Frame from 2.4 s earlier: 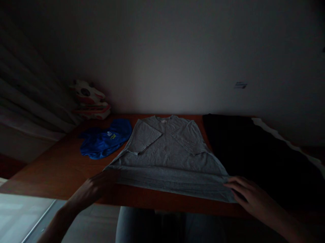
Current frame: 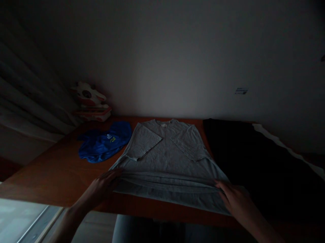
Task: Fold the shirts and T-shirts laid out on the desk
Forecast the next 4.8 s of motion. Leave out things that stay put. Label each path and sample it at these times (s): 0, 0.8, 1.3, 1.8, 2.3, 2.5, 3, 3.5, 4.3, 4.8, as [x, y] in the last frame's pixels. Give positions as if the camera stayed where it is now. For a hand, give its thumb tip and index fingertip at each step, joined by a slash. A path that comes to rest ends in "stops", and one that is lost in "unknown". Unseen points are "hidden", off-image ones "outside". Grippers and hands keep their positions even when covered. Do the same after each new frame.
gray T-shirt: [166, 163] [168, 165] [167, 160] [168, 147] [168, 145] [168, 144] [168, 147] [166, 171] [164, 171] [162, 170]
left hand: [121, 179]/[124, 172] [129, 144]/[126, 145] [124, 134]/[121, 137] unknown
right hand: [222, 190]/[213, 185] [208, 151]/[210, 153] [210, 140]/[209, 143] [202, 122]/[204, 122] [218, 155]/[219, 161] [214, 156]/[216, 160] [218, 155]/[222, 160] [232, 189]/[233, 188] [183, 147]/[187, 140] [194, 144]/[200, 138]

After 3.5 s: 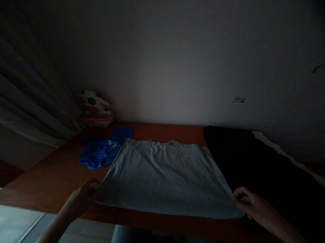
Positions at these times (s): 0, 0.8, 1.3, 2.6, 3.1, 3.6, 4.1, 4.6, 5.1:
gray T-shirt: [167, 179] [165, 179] [163, 178] [164, 182] [180, 172] [258, 175] stops
left hand: [102, 188]/[99, 184] [151, 155]/[148, 146] [133, 149]/[126, 145] [134, 151]/[132, 153] [154, 131]/[152, 132] unknown
right hand: [234, 200]/[235, 199] [184, 154]/[188, 147] [195, 151]/[201, 145] [201, 154]/[201, 156] [223, 165]/[229, 175] [324, 190]/outside [279, 184]/[280, 180] [185, 159]/[187, 164] [186, 157]/[187, 163]

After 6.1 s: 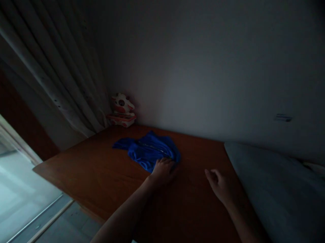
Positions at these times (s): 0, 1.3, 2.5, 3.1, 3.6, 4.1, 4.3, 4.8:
blue marathon T-shirt: [151, 151] [183, 181] [182, 188] [183, 177] [183, 172] [192, 195] [193, 195] [177, 170]
left hand: [177, 169]/[176, 164] [164, 154]/[165, 151] [175, 190]/[179, 170] [177, 202]/[187, 171] [168, 170]/[174, 168] [151, 142]/[155, 143] [178, 167]/[180, 163] [163, 159]/[157, 151]
right hand: [205, 170]/[207, 176] [199, 181]/[198, 174] [198, 213]/[193, 176] [204, 179]/[201, 173] [208, 185]/[203, 177] [221, 164]/[222, 163] [211, 170]/[211, 174] [210, 175]/[211, 170]

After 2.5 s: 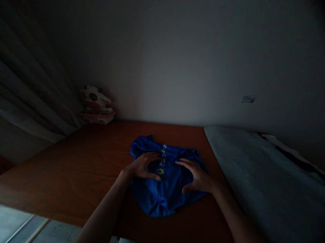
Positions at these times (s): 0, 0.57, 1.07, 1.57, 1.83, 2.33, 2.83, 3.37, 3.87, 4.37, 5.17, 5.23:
blue marathon T-shirt: [169, 175] [168, 166] [169, 161] [178, 180] [179, 180] [163, 160] [172, 164] [164, 156] [170, 155] [168, 160] [167, 170] [168, 173]
left hand: [159, 181]/[163, 160] [162, 190]/[170, 160] [152, 162]/[158, 160] [130, 137]/[136, 138] [160, 158]/[163, 153] [147, 152]/[141, 146] [168, 164]/[171, 162] [152, 154]/[152, 148] [164, 158]/[164, 161] [150, 151]/[146, 152] [152, 153]/[147, 155] [154, 153]/[149, 157]
right hand: [181, 195]/[176, 164] [186, 164]/[184, 159] [190, 168]/[186, 162] [200, 148]/[201, 146] [191, 155]/[192, 158] [190, 159]/[192, 154] [182, 173]/[184, 161] [188, 161]/[189, 158] [191, 155]/[192, 154] [196, 163]/[192, 153] [193, 157]/[195, 157] [194, 157]/[197, 158]

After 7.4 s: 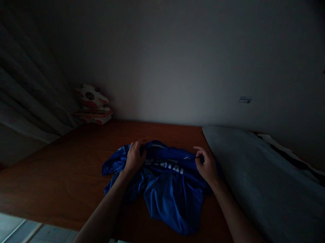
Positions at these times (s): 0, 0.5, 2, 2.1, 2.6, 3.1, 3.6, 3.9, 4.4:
blue marathon T-shirt: [165, 182] [165, 185] [166, 187] [165, 176] [163, 167] [163, 165] [162, 167] [162, 169] [161, 178]
left hand: [143, 150]/[146, 145] [150, 156]/[151, 152] unknown
right hand: [196, 158]/[196, 157] [184, 163]/[188, 158] [193, 163]/[195, 165] [186, 143]/[187, 141] [182, 150]/[190, 145] [189, 167]/[189, 166] [210, 194]/[202, 185] [208, 201]/[204, 196] [209, 210]/[210, 200]

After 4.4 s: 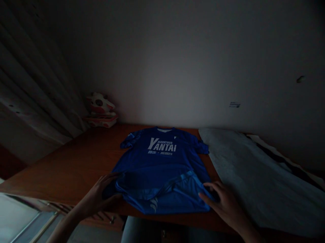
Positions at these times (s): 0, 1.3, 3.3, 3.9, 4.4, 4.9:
left hand: [119, 194]/[121, 177] [114, 161]/[114, 156] [192, 159]/[191, 154] [179, 143]/[182, 145] [182, 146]/[182, 144] [176, 145]/[182, 152]
right hand: [201, 193]/[202, 187] [221, 186]/[216, 178] [209, 147]/[211, 144] [197, 147]/[195, 143] [191, 166]/[192, 154] [194, 162]/[192, 162]

